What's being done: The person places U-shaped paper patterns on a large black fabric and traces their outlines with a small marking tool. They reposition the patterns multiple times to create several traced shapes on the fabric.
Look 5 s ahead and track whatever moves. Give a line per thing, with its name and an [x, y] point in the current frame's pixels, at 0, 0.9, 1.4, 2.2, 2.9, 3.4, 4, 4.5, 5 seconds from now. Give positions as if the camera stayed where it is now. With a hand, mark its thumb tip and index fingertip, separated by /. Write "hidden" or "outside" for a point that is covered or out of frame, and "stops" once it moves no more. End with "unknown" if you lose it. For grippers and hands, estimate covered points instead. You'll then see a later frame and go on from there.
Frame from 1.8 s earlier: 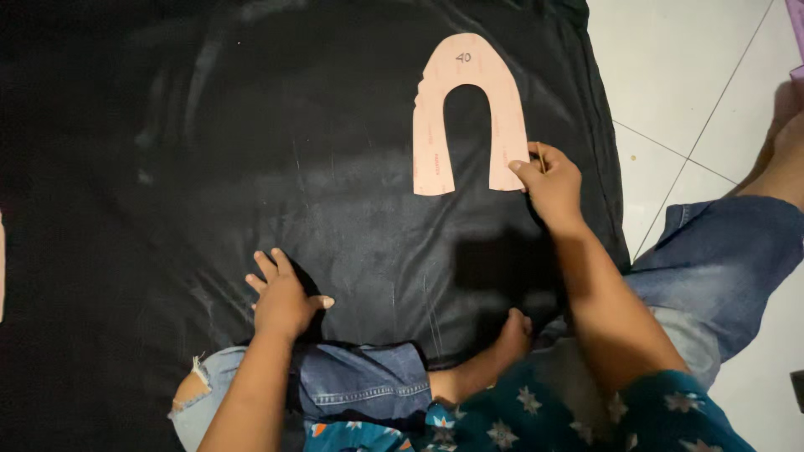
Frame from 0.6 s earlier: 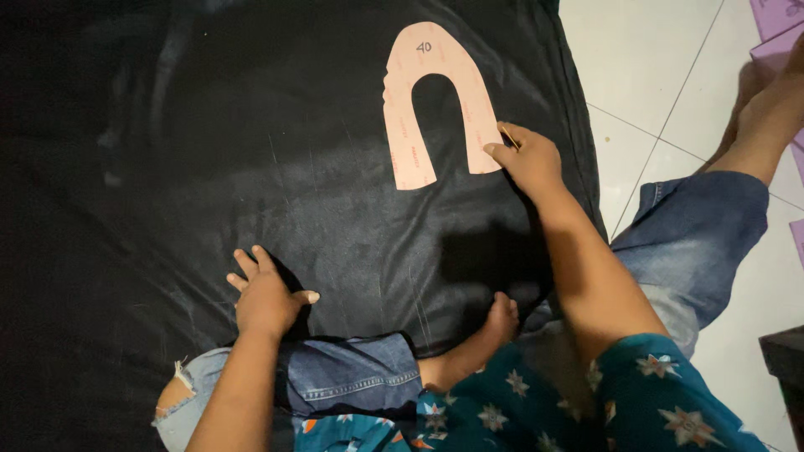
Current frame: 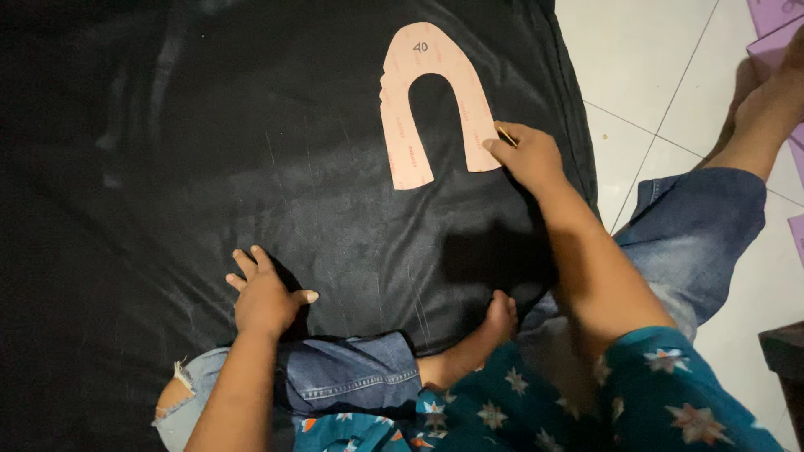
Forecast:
pink U-shaped paper pattern marked 40: [423, 59] [429, 53] [429, 53] [429, 53] [429, 53] [429, 53] [438, 58] [434, 54] [432, 42]
thin gold marking tool: [506, 136] [625, 113] [539, 231] [575, 248] [572, 148] [526, 10] [532, 140] [522, 151] [521, 143]
large black fabric: [280, 188] [312, 159] [307, 209] [317, 154] [305, 113] [271, 161] [306, 167] stops
left hand: [316, 300]/[249, 246] [465, 252]/[455, 209] [446, 278]/[452, 236] [317, 169]/[289, 135] [341, 151]/[313, 130] [397, 178]/[392, 142] [403, 177]/[390, 139] [388, 169]/[394, 144] [379, 158]/[388, 138]
right hand: [487, 143]/[499, 124] [611, 110]/[628, 111] [532, 239]/[546, 230] [553, 282]/[588, 209] [573, 153]/[570, 138] [526, 15]/outside [518, 143]/[529, 130] [519, 150]/[517, 136] [518, 139]/[516, 124]

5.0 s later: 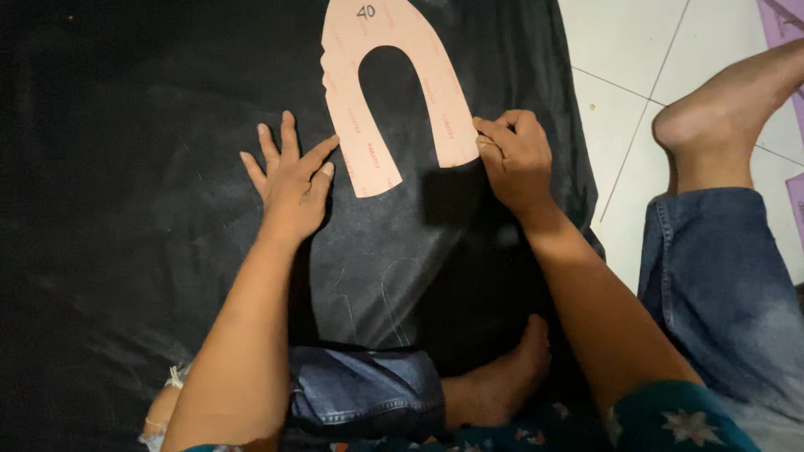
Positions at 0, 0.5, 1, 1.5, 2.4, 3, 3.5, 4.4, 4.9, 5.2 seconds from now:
pink U-shaped paper pattern marked 40: [373, 28] [379, 18] [389, 13] [392, 12] [385, 2] outside stops
thin gold marking tool: [486, 141] [490, 130] [494, 124] [493, 127] [492, 123] [650, 256] outside hidden hidden hidden
left hand: [330, 169]/[338, 143] [342, 157]/[348, 132] [353, 149]/[356, 124] [365, 163]/[350, 129] [359, 165]/[342, 129] [427, 240]/[430, 211] [509, 337]/[507, 326] [351, 306]/[355, 248] [395, 387]/[421, 297] [383, 392]/[436, 340]
right hand: [482, 136]/[479, 120] [487, 126]/[483, 111] [489, 122]/[485, 106] [491, 125]/[485, 108] [491, 121]/[486, 103] [663, 258]/[651, 235] outside outside outside outside

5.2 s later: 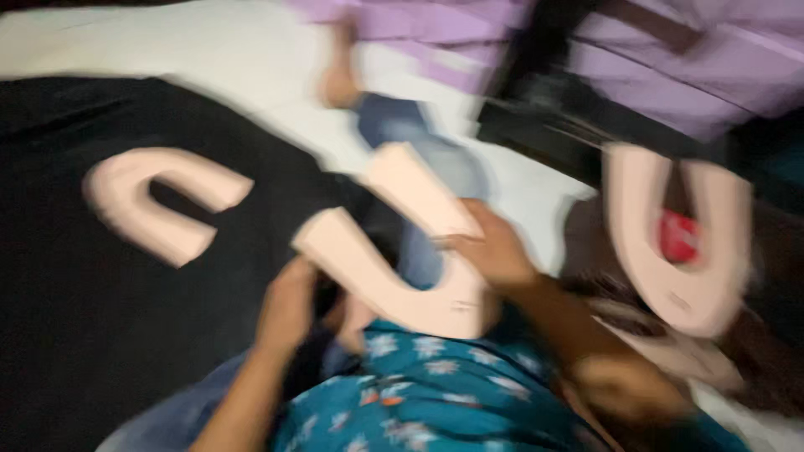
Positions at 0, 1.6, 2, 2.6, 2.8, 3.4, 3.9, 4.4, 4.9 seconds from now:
pink U-shaped paper pattern marked 40: [132, 182] [132, 182] [132, 182] [132, 182] [132, 182] [132, 182] [132, 182] [80, 159] [67, 152]
pink U-shaped paper pattern marked 41: hidden hidden outside [239, 277] [247, 299] [245, 289] [218, 239] [230, 172] [234, 198]
pink U-shaped paper pattern marked 39: [452, 303] hidden hidden [562, 167] [562, 167] [562, 167] hidden hidden hidden
thin gold marking tool: hidden hidden hidden [324, 150] [316, 155] [287, 174] [258, 192] [257, 183] [257, 175]
large black fabric: [113, 289] [113, 289] [113, 289] outside outside outside outside stops
right hand: [444, 240]/[453, 207] [233, 68]/[229, 27] [200, 114]/[181, 54] [311, 157]/[329, 140] [321, 145]/[329, 147] [313, 145]/[325, 141] [245, 208]/[247, 208] [249, 156]/[257, 161] [249, 176]/[254, 169]

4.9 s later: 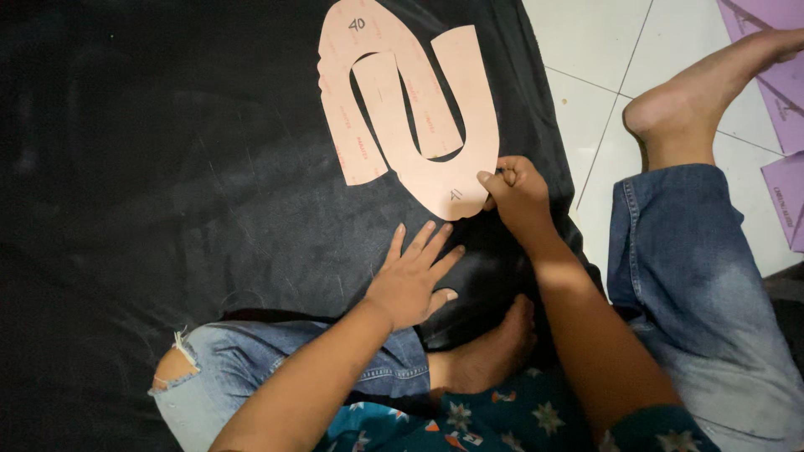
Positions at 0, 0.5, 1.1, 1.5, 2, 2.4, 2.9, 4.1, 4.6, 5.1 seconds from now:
pink U-shaped paper pattern marked 41: [451, 181] [452, 185] [453, 187] [452, 187] [452, 188] [453, 187] [453, 187] [454, 188] [453, 183] [462, 198]
thin gold marking tool: [492, 185] [495, 171] [496, 170] [496, 171] [499, 171] [499, 168] [498, 170] [499, 169] [453, 134] [333, 148]
left hand: [452, 297]/[460, 249] [452, 297]/[460, 251] [410, 229]/[389, 200] [410, 232]/[399, 206] [409, 231]/[406, 200] [409, 229]/[399, 196] [408, 230]/[406, 193] [397, 220]/[391, 196] [395, 158]/[367, 132] [420, 157]/[392, 127]
right hand: [482, 176]/[490, 168] [480, 177]/[492, 168] [480, 178]/[495, 160] [480, 179]/[497, 159] [481, 179]/[498, 158] [482, 177]/[498, 158] [482, 178]/[498, 158] [482, 172]/[495, 156] [448, 148]/[452, 128] [339, 131]/[340, 139]

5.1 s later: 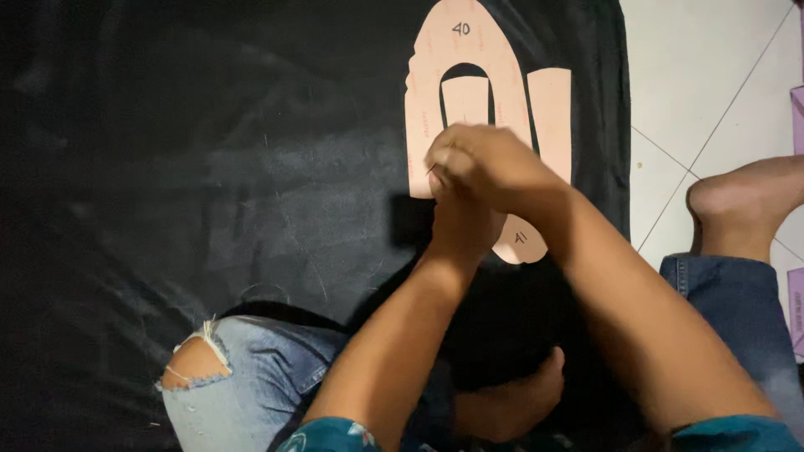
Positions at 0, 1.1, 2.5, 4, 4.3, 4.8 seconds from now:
thin gold marking tool: [432, 169] [397, 184] [394, 39] [387, 42] [388, 34] [397, 20]
left hand: [497, 192]/[479, 156] [494, 195]/[487, 169] [430, 148]/[426, 139] [427, 129]/[415, 96] [425, 118]/[412, 91] [428, 120]/[413, 92]
right hand: [446, 156]/[439, 161] [405, 177]/[408, 188] [377, 43]/[387, 52] [396, 28]/[398, 30] [396, 16]/[399, 26] [408, 7]/[411, 10]

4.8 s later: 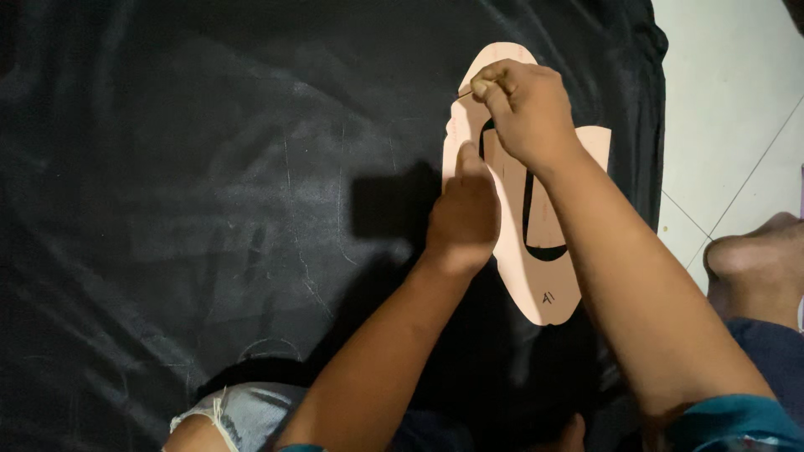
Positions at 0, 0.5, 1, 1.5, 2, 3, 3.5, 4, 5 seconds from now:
thin gold marking tool: [466, 93] [467, 92] [462, 112] [468, 79] [474, 70] [512, 35] [504, 35] [501, 35] [559, 90]
left hand: [483, 185]/[470, 156] [483, 182]/[471, 153] [484, 188]/[474, 161] [481, 188]/[462, 155] [484, 181]/[473, 148] [488, 143]/[483, 86] [463, 165]/[507, 104] [462, 171]/[511, 113] [545, 195]/[528, 121]
right hand: [481, 84]/[480, 85] [479, 87]/[478, 88] [474, 100]/[474, 99] [483, 67]/[483, 66] [492, 50]/[491, 52] [531, 21]/[532, 21] [517, 18]/[514, 17] [515, 20]/[514, 22] [580, 84]/[571, 85]

